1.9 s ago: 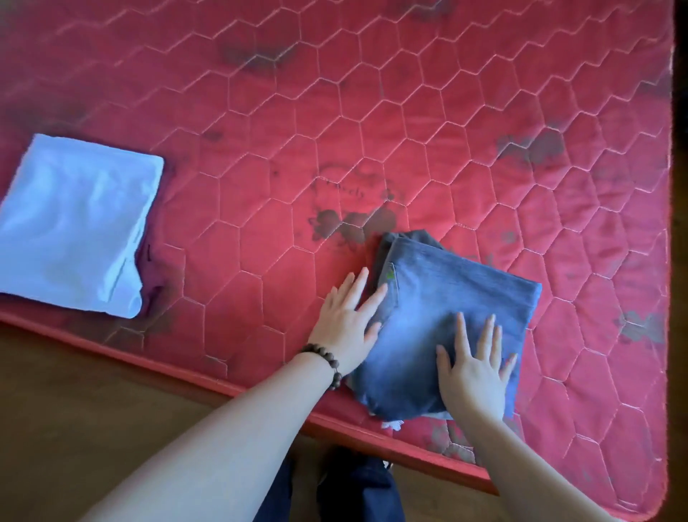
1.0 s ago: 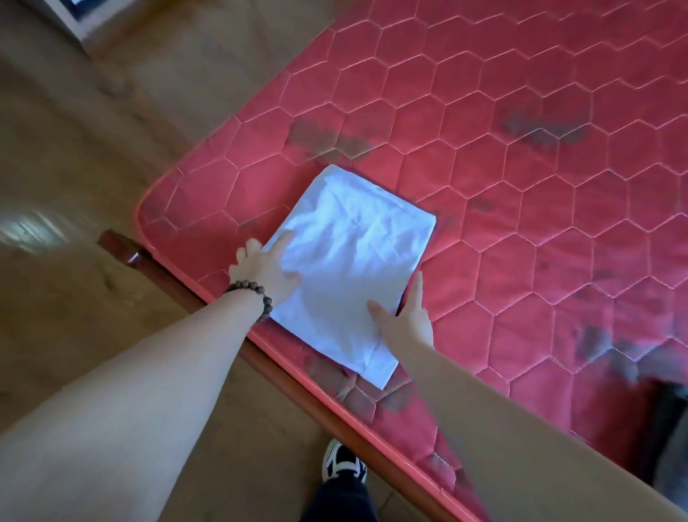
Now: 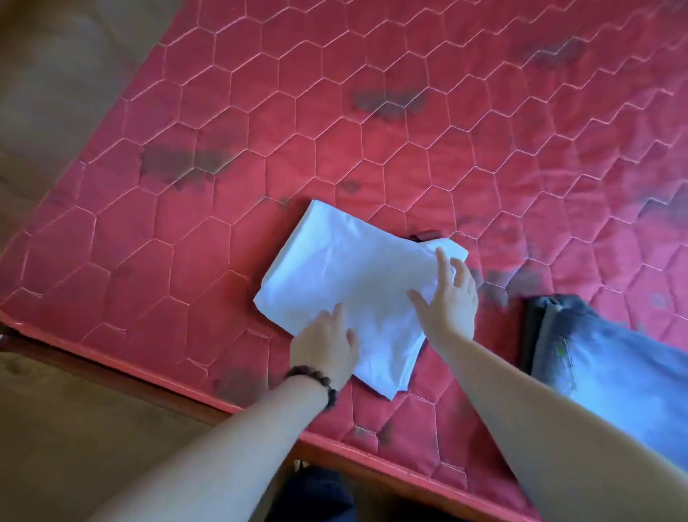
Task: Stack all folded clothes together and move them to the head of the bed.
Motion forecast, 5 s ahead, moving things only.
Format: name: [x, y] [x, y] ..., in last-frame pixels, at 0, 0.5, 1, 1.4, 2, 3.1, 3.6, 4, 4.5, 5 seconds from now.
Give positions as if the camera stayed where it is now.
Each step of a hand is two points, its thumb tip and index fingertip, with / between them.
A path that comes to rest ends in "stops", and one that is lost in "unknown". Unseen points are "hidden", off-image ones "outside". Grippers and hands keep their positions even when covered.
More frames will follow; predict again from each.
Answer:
folded white and maroon shirts: [360, 291] [373, 308] [388, 340] [451, 364] [664, 441] [636, 440] [638, 440] [639, 463] [614, 464] [614, 465]
folded blue jeans stack: [613, 371] [613, 371] [613, 371] [613, 371] [613, 371] [613, 371] [613, 371] [615, 353] stops
left hand: [349, 325]/[341, 299] [323, 299]/[325, 263] [339, 318]/[341, 285] [392, 334]/[399, 283] [590, 419]/[603, 369] [601, 424]/[603, 373] [607, 423]/[592, 366] [601, 442]/[579, 380] [564, 427]/[573, 374] [580, 432]/[570, 372]
right hand: [410, 291]/[440, 250] [412, 317]/[422, 329] [435, 329]/[443, 320] [508, 356]/[521, 310] outside [685, 444]/outside [680, 438]/outside outside [673, 480]/outside [682, 483]/[684, 443]

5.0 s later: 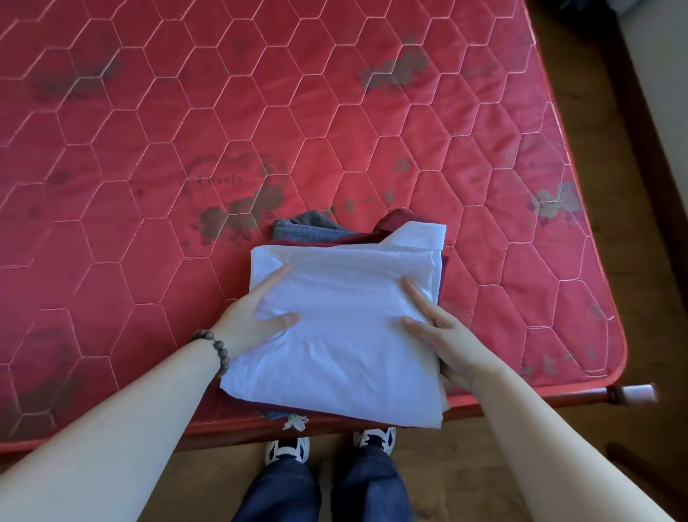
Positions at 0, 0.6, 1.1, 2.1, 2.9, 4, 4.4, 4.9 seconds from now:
folded white and maroon shirts: [344, 328] [358, 326] outside hidden outside outside outside outside
folded blue jeans stack: [312, 231] [325, 211] hidden hidden hidden outside outside outside
left hand: [300, 313]/[291, 263] [303, 312]/[294, 251] outside unknown
right hand: [399, 316]/[401, 281] [421, 326]/[437, 277] unknown

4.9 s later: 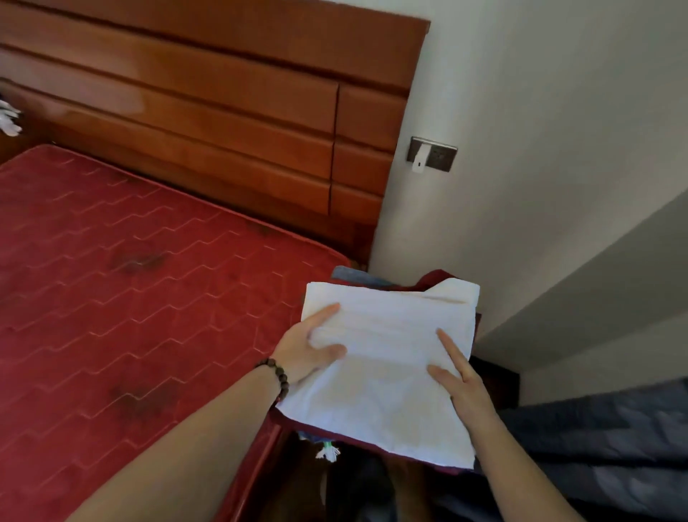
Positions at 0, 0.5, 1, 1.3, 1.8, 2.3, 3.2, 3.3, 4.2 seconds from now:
folded white and maroon shirts: [385, 368] [363, 290] [312, 284] [290, 277] [287, 269] [289, 265] stops
folded blue jeans stack: [360, 277] [352, 240] [306, 243] [287, 238] [286, 230] stops
left hand: [343, 350]/[337, 308] [336, 283]/[335, 255] [291, 277]/[292, 253] [269, 275]/[270, 251] [269, 260]/[267, 238] [270, 249]/[270, 229] [289, 255]/[287, 236] [288, 255]/[286, 237] [264, 304]/[263, 259]
right hand: [429, 361]/[436, 333] [393, 292]/[400, 274] [336, 287]/[343, 270] [314, 280]/[322, 262] [308, 270]/[319, 255] [315, 267]/[326, 254] [301, 257]/[311, 243] [303, 257]/[311, 245] [306, 314]/[312, 275]

